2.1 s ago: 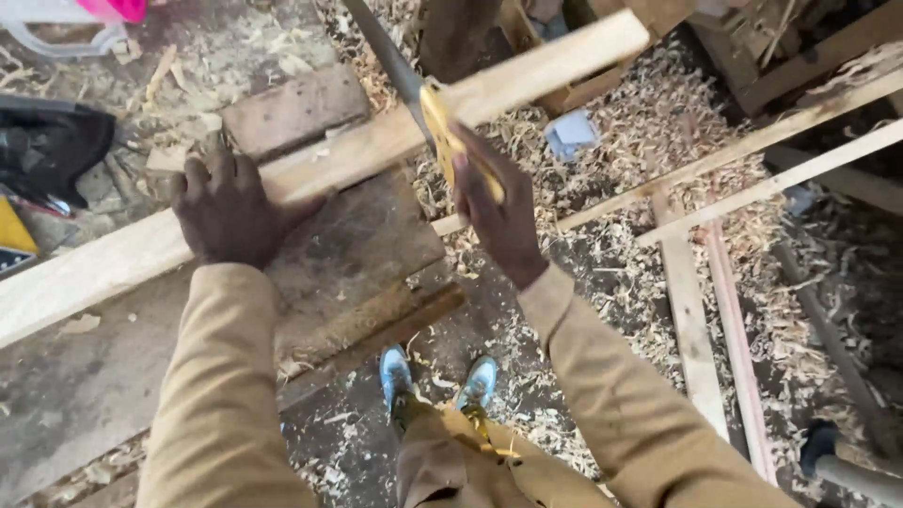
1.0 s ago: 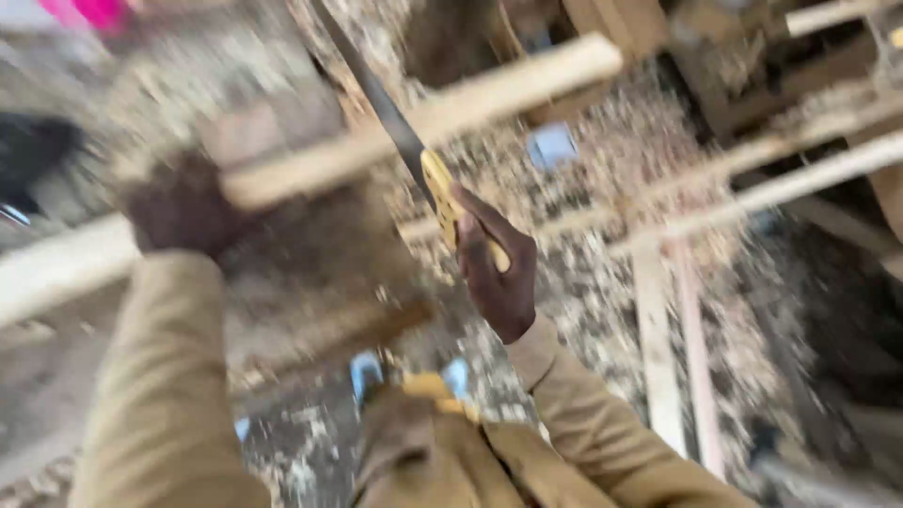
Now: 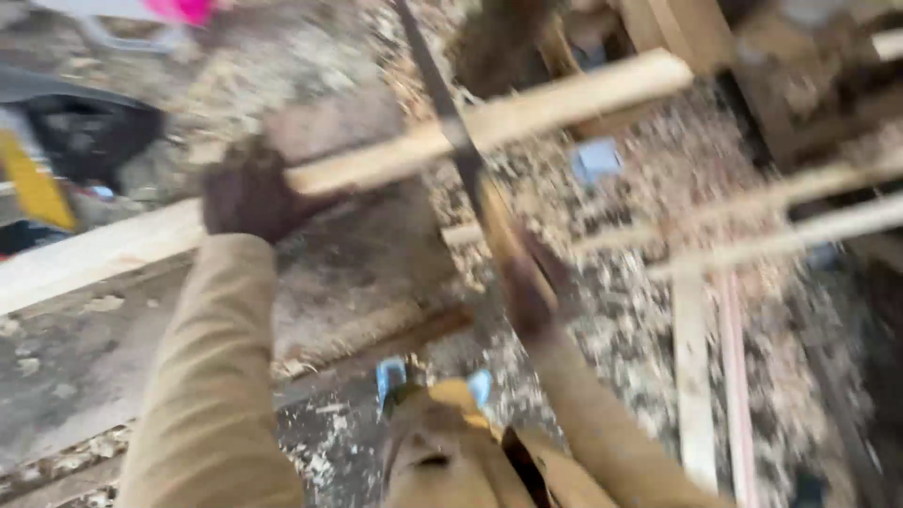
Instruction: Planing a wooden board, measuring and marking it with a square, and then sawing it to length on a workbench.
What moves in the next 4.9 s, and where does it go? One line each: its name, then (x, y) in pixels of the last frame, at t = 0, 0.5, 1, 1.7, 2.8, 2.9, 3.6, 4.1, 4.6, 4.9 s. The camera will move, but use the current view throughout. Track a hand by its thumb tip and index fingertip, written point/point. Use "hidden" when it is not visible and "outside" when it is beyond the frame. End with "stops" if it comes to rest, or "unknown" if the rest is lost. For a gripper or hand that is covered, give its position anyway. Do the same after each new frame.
hand saw with yellow wooden handle: (463, 152) (508, 264) (524, 284) (492, 209) (469, 192) (470, 167) (436, 100) (421, 60) (476, 195) (478, 148)
long pale wooden board: (296, 183) (296, 183) (296, 183) (300, 210) (320, 186) (327, 172) stops
left hand: (348, 194)/(270, 163) (350, 192)/(266, 181) (352, 190)/(276, 164) (318, 219)/(268, 194) (357, 208)/(316, 104) (355, 206)/(316, 101) (350, 195)/(316, 101) (352, 204)/(306, 97) (360, 201)/(311, 100) (373, 192)/(312, 101)
right hand: (509, 257)/(498, 226) (484, 403)/(483, 409) (582, 416)/(575, 383) (565, 297)/(548, 253) (543, 293)/(532, 262) (552, 280)/(539, 249) (491, 142)/(479, 115) (482, 155)/(479, 123) (541, 283)/(537, 253) (531, 248)/(514, 222)

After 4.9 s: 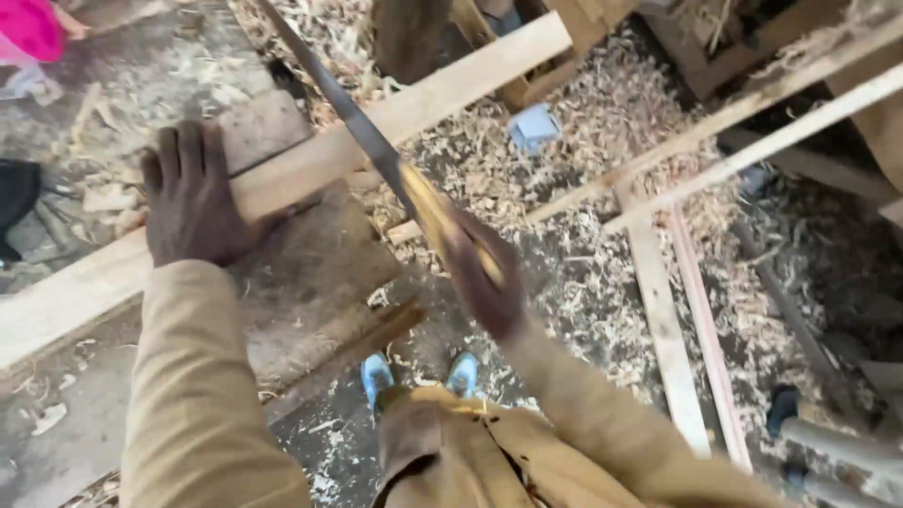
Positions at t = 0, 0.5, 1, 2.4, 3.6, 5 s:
hand saw with yellow wooden handle: (378, 150) (324, 78) (328, 67) (398, 198) outside outside
long pale wooden board: (254, 195) (254, 195) (254, 195) (254, 195) (254, 195) (92, 290)
left hand: (298, 209)/(210, 131) (283, 211)/(213, 126) (282, 226)/(216, 126) (286, 224)/(210, 133) (268, 225)/(201, 149) (286, 230)/(218, 159)
right hand: (450, 235)/(432, 212) (411, 162)/(398, 137) (405, 164)/(393, 134) (479, 283)/(465, 250) (54, 43)/outside (413, 88)/(440, 141)

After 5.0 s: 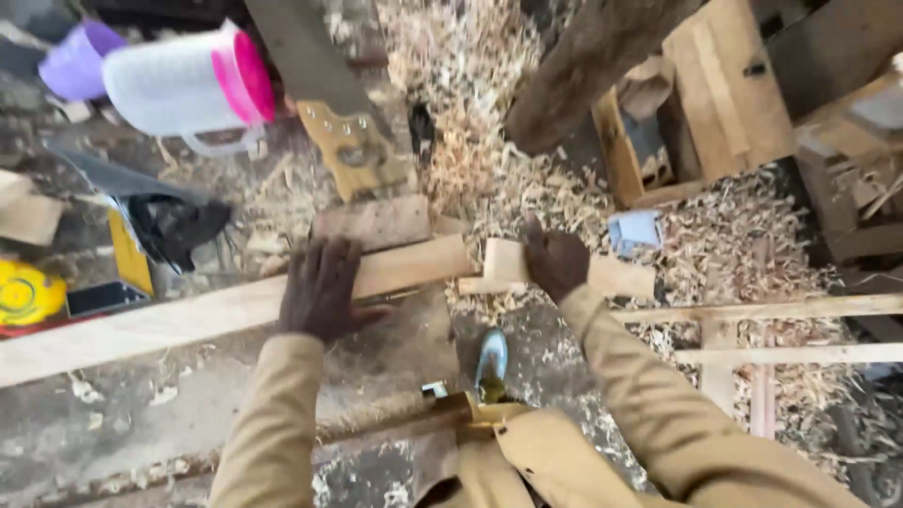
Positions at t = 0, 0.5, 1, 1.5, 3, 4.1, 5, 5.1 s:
long pale wooden board: (226, 310) (86, 343) (186, 289) stops
short pale wooden piece: (571, 270) (505, 333) (122, 397) (50, 413) (328, 287) (306, 290) (303, 283) (314, 284)
dark metal hand plane: (152, 212) (152, 212) (152, 212) (200, 212) (505, 290) (470, 275) (453, 287) (462, 278)
left hand: (379, 297)/(350, 229) (226, 334)/(188, 287) (123, 410)/(149, 387) (87, 429)/(12, 368) (405, 283)/(372, 204) (402, 289)/(364, 204) (391, 271)/(362, 208) (402, 290)/(367, 206)
right hand: (528, 210)/(536, 256) (490, 273)/(496, 308) (61, 325)/(118, 329) (153, 257)/(118, 212) (567, 274)/(527, 277) (519, 283)/(496, 278) (505, 304)/(490, 276) (507, 296)/(484, 290)

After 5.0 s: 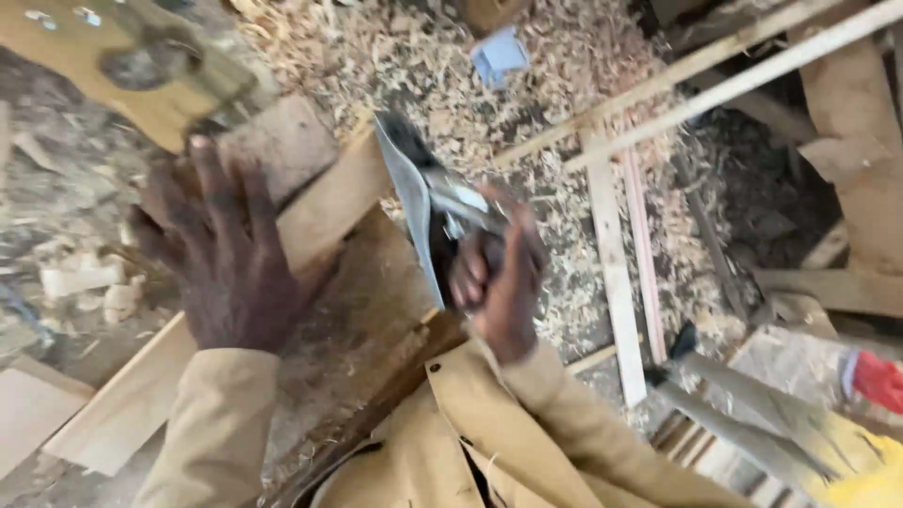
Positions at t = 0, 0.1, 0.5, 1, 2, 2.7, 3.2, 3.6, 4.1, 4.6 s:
long pale wooden board: (31, 409) (31, 409) (31, 409) (31, 409) (31, 409) (31, 409) (31, 409) outside outside (140, 385)
short pale wooden piece: (226, 299) (237, 291) (222, 311) (213, 274) (187, 437) outside outside outside outside hidden
dark metal hand plane: (430, 209) (440, 194) (451, 188) (526, 241) (415, 414) outside outside outside (26, 372) (493, 267)
left hand: (336, 225)/(244, 154) (359, 241)/(248, 148) (361, 241)/(256, 154) (356, 245)/(255, 160) outside outside outside outside outside (234, 355)/(164, 316)
right hand: (519, 205)/(474, 177) (521, 194)/(479, 197) (522, 177)/(484, 178) (577, 211)/(551, 240) (458, 441)/(411, 401) (108, 407)/(20, 402) (57, 417)/(25, 412) (104, 431)/(96, 409) (127, 385)/(12, 411) (575, 266)/(527, 231)

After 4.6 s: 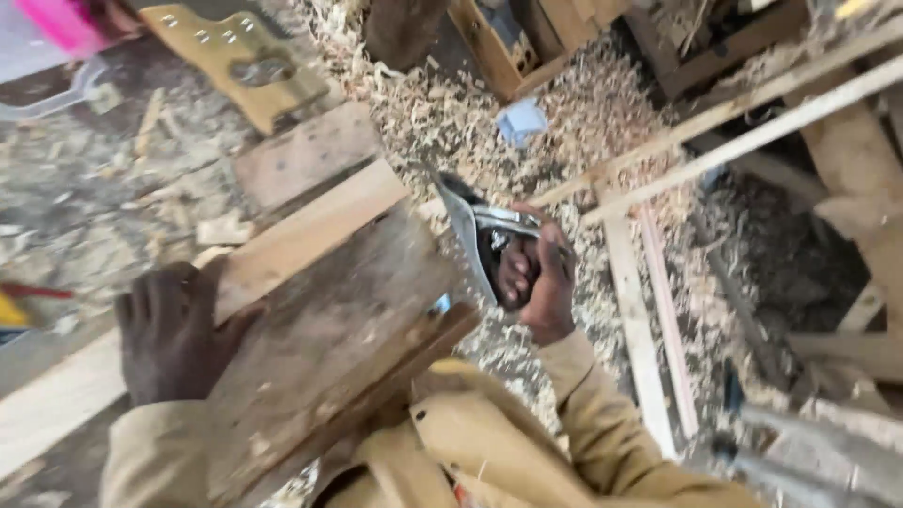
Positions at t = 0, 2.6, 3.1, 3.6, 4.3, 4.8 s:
long pale wooden board: (190, 310) (284, 273) (300, 265) (292, 254) (297, 254) (298, 248)
dark metal hand plane: (487, 240) (462, 162) (481, 175) (463, 149) (459, 151) (477, 184)
left hand: (265, 310)/(217, 267) (238, 295)/(262, 291) (303, 291)/(241, 273) (260, 290)/(271, 290) (301, 287)/(255, 246) (307, 265)/(243, 253)
right hand: (555, 238)/(517, 215) (523, 156)/(521, 199) (538, 169)/(537, 209) (530, 151)/(515, 180) (516, 157)/(482, 138) (542, 205)/(509, 185)

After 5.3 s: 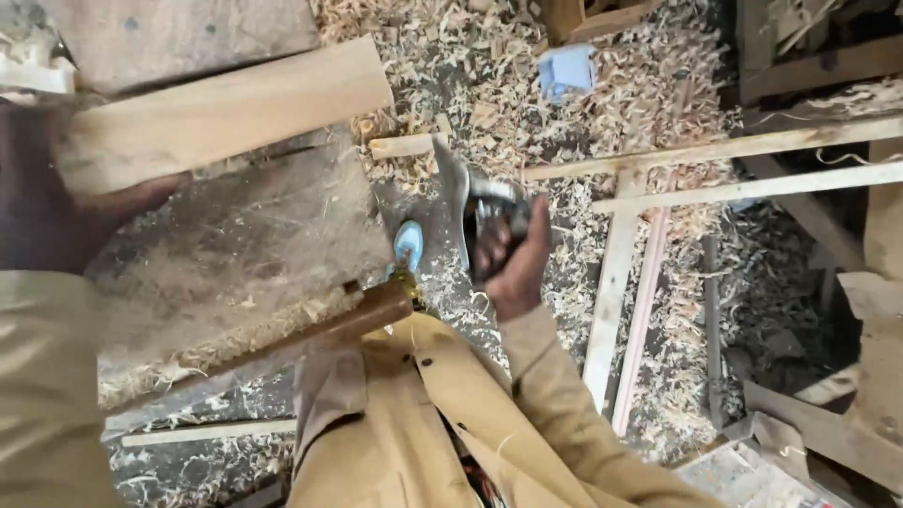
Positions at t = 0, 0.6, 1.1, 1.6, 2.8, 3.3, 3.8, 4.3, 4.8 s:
long pale wooden board: (205, 120) outside outside outside outside outside outside outside outside
dark metal hand plane: (480, 212) (548, 313) (469, 157) outside hidden (34, 500) (52, 442) (69, 390) outside
left hand: (170, 180)/(54, 95) outside (193, 454)/(237, 426) outside outside outside outside outside outside
right hand: (541, 200)/(512, 223) (589, 282)/(571, 321) (565, 150)/(514, 148) outside outside outside outside (131, 434)/(164, 401) outside

